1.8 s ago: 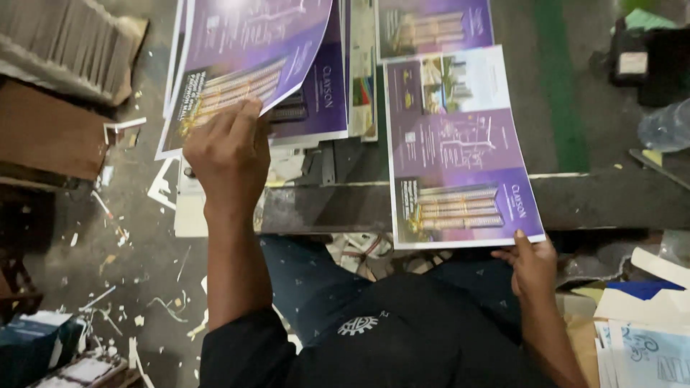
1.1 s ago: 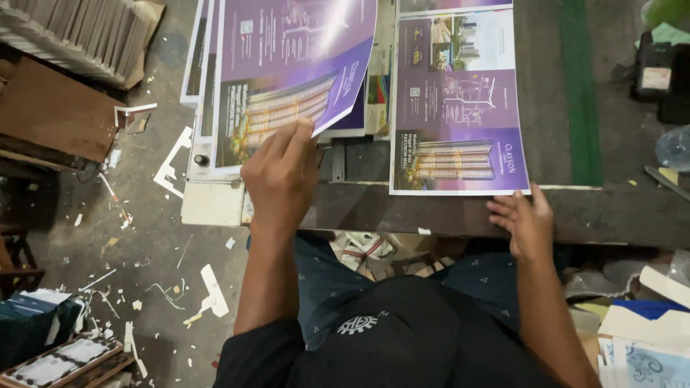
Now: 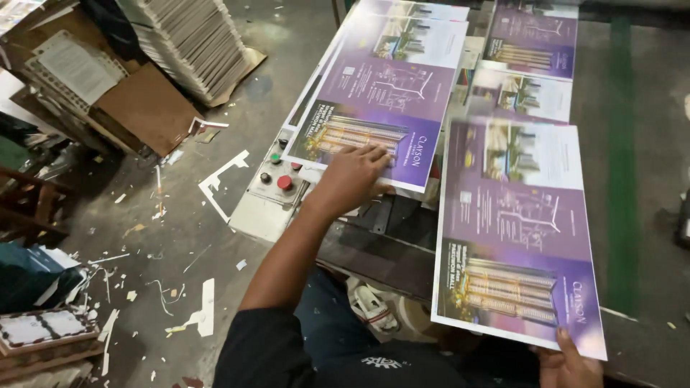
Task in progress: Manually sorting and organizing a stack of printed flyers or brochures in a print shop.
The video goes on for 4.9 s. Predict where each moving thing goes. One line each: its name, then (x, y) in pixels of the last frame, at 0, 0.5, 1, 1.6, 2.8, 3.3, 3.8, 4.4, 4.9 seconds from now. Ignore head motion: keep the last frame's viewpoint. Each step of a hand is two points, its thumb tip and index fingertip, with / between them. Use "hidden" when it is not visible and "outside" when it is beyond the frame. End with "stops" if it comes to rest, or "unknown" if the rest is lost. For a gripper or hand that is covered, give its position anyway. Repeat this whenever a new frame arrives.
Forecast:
purple printed brochure sheet: (515, 224) (517, 248) (512, 226) (518, 174) (530, 143) hidden hidden hidden hidden
purple printed brochure sheet: (386, 88) (394, 90) (405, 118) (402, 104) (521, 234) (510, 228) (510, 201) (554, 177) (554, 177)
purple printed brochure sheet: hidden hidden hidden hidden (397, 122) (403, 123) (390, 108) (500, 143) (536, 210)
purple printed brochure sheet: hidden hidden hidden hidden hidden hidden (420, 148) (420, 148) (400, 107)
left hand: (391, 189)/(389, 153) (396, 187)/(392, 170) (403, 186)/(408, 171) (388, 168)/(392, 154) (389, 171)/(395, 157) (397, 185)/(399, 170) (385, 154)/(386, 146) (489, 280)/(493, 251) (393, 204)/(395, 178)
right hand: (561, 331)/(565, 309) (555, 346)/(560, 334) (536, 327)/(539, 318) (544, 267)/(537, 263) (566, 336)/(563, 335) (533, 334)/(531, 327) (539, 300)/(534, 295) (498, 264)/(493, 252) (576, 335)/(574, 326)

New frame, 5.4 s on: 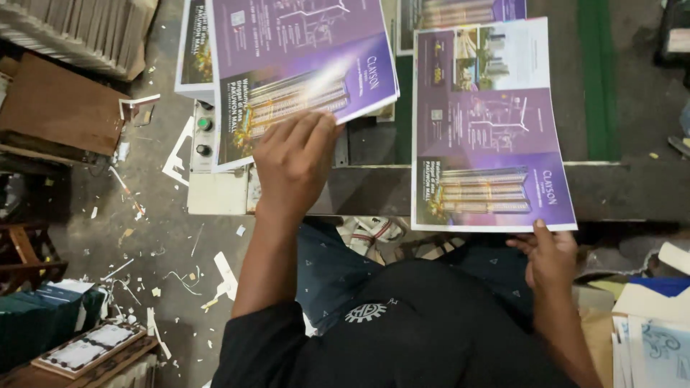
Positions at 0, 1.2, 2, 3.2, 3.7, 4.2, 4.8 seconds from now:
purple printed brochure sheet: (487, 127) (461, 66) (461, 66) hidden hidden hidden hidden
purple printed brochure sheet: (302, 48) (267, 12) (460, 72) (464, 95) outside stops
purple printed brochure sheet: hidden (339, 91) (279, 38) (300, 51) (315, 33) (441, 45) (479, 120)
purple printed brochure sheet: hidden hidden (162, 29) (162, 29) (162, 29) (162, 29) (187, 3)
left hand: (335, 126)/(329, 116) (278, 114)/(275, 103) (355, 176)/(339, 131) (320, 128)/(321, 112) (363, 152)/(364, 129) (374, 122)/(369, 100) (304, 93)/(292, 88)
right hand: (540, 220)/(536, 214) (524, 186)/(535, 170) (540, 181)/(540, 165) (515, 176)/(513, 170) (509, 175)/(515, 156) (532, 156)/(525, 140) (544, 203)/(544, 191)

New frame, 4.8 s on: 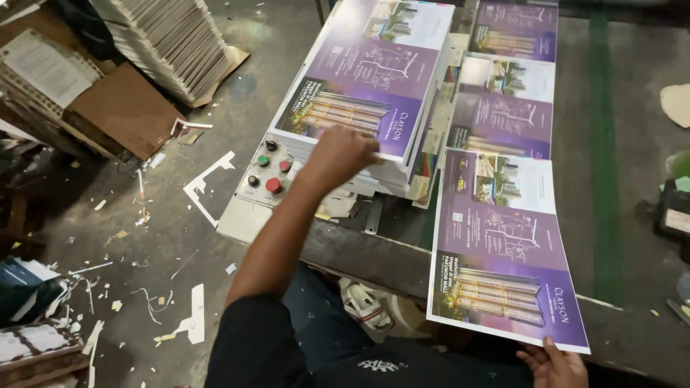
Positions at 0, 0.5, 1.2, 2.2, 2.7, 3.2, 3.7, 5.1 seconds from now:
purple printed brochure sheet: (502, 239) (502, 233) (508, 186) (525, 31) hidden hidden hidden hidden
purple printed brochure sheet: (369, 75) (409, 100) (442, 108) (496, 202) (501, 243) (502, 226) (510, 182) hidden
purple printed brochure sheet: hidden hidden hidden (385, 68) (386, 66) (392, 116) (395, 113) (513, 232)
left hand: (382, 161)/(372, 155) (393, 180)/(399, 166) (394, 185)/(400, 171) (390, 166)/(387, 131) (390, 130)/(389, 126) (410, 184)/(408, 173) (403, 183)/(402, 175) (389, 128)/(390, 123)
right hand: (548, 340)/(548, 328) (528, 332)/(532, 323) (528, 279)/(524, 274) (562, 320)/(556, 309) (564, 348)/(562, 338) (546, 337)/(543, 330) (547, 275)/(540, 272) (548, 338)/(542, 332)

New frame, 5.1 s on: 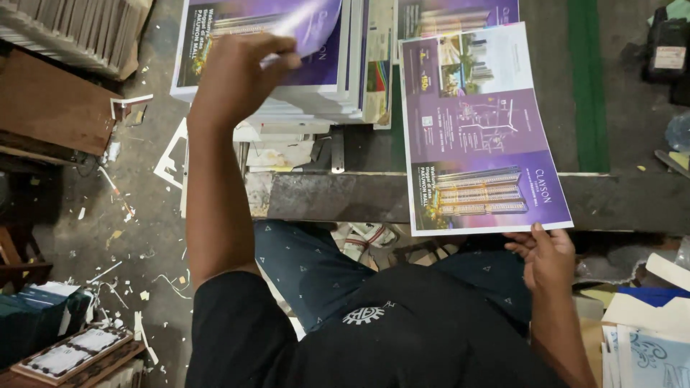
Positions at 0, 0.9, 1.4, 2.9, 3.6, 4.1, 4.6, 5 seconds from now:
purple printed brochure sheet: (480, 129) (460, 90) (472, 65) hidden hidden hidden hidden hidden
purple printed brochure sheet: (259, 22) (277, 52) (309, 69) (461, 127) (447, 76) hidden hidden hidden
purple printed brochure sheet: hidden hidden (198, 25) (281, 49) (277, 61) (337, 104) (452, 146) (463, 137)
left hand: (293, 63)/(293, 55) (333, 114)/(328, 108) (434, 176)/(435, 158) (322, 112)/(319, 105) (363, 150)/(355, 138) (365, 167)/(360, 157) (193, 142)/(172, 145) (203, 149)/(190, 151)
right hand: (536, 223)/(531, 217) (507, 177)/(505, 172) (468, 175)/(456, 156) (524, 225)/(519, 218) (512, 193)/(521, 177) (496, 176)/(488, 162) (545, 227)/(542, 217) (547, 233)/(544, 227)

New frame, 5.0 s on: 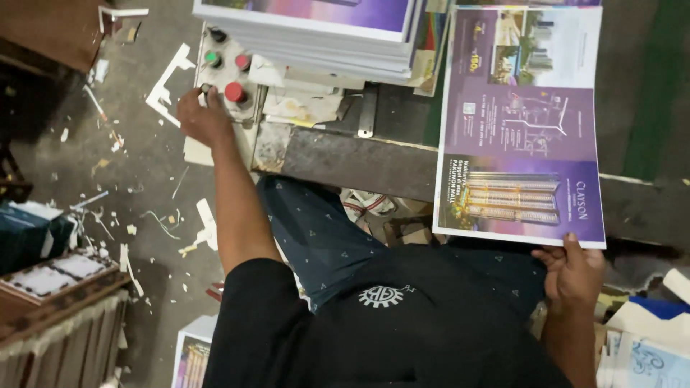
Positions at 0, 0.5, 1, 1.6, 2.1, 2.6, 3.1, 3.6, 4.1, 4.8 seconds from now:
purple printed brochure sheet: (522, 121) (529, 104) (540, 36) outside outside hidden hidden hidden hidden hidden
purple printed brochure sheet: (307, 9) (307, 9) (307, 9) outside outside (549, 84) (554, 61) outside stops
purple printed brochure sheet: hidden hidden hidden hidden outside outside outside outside (483, 6) (530, 114)
left hand: (214, 92)/(200, 92) (203, 84)/(175, 85) (335, 48)/outside (397, 24)/(391, 20) (396, 57)/(399, 45) (335, 44)/(332, 6) (365, 1)/outside (418, 95)/(418, 79) (440, 112)/(446, 93) outside
right hand: (570, 231)/(567, 224) (555, 217)/(551, 211) (545, 138)/(538, 134) (489, 137)/(485, 119) (527, 139)/(518, 126) (551, 197)/(544, 190) (522, 175)/(517, 170) (518, 155)/(519, 141) (534, 152)/(523, 136) (550, 218)/(543, 209)

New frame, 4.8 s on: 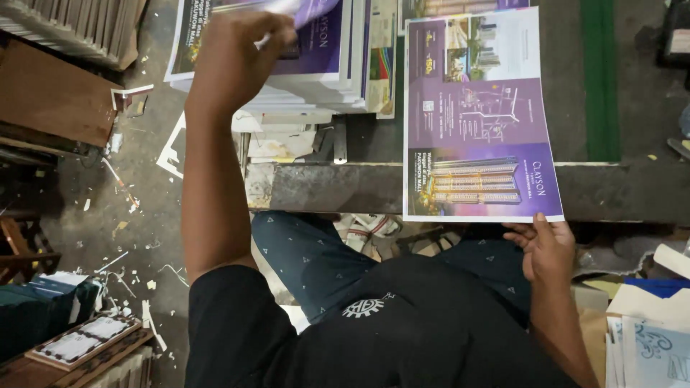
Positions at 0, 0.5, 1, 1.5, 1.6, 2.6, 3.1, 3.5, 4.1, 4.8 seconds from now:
purple printed brochure sheet: (477, 116) (463, 96) (511, 34) (511, 34) (511, 34) hidden hidden hidden hidden hidden
purple printed brochure sheet: (253, 11) (288, 45) (385, 23) (439, 60) (463, 81) (472, 108) (476, 51) (476, 51) (476, 51) hidden
purple printed brochure sheet: hidden hidden (240, 9) (240, 9) (240, 9) (284, 26) (287, 10) (360, 41) (478, 100) (478, 128)
left hand: (296, 41)/(289, 29) (343, 89)/(336, 84) (412, 147)/(408, 134) (361, 133)/(364, 104) (322, 91)/(313, 62) (305, 76)/(307, 80) (330, 105)/(324, 95) (442, 179)/(444, 156) (200, 149)/(194, 144) (211, 145)/(196, 145)
right hand: (539, 212)/(532, 204) (519, 185)/(513, 179) (488, 177)/(484, 158) (511, 168)/(501, 156) (532, 184)/(524, 171) (524, 208)/(519, 202) (519, 179)/(529, 168) (462, 172)/(447, 153) (548, 204)/(544, 196) (530, 224)/(525, 218)

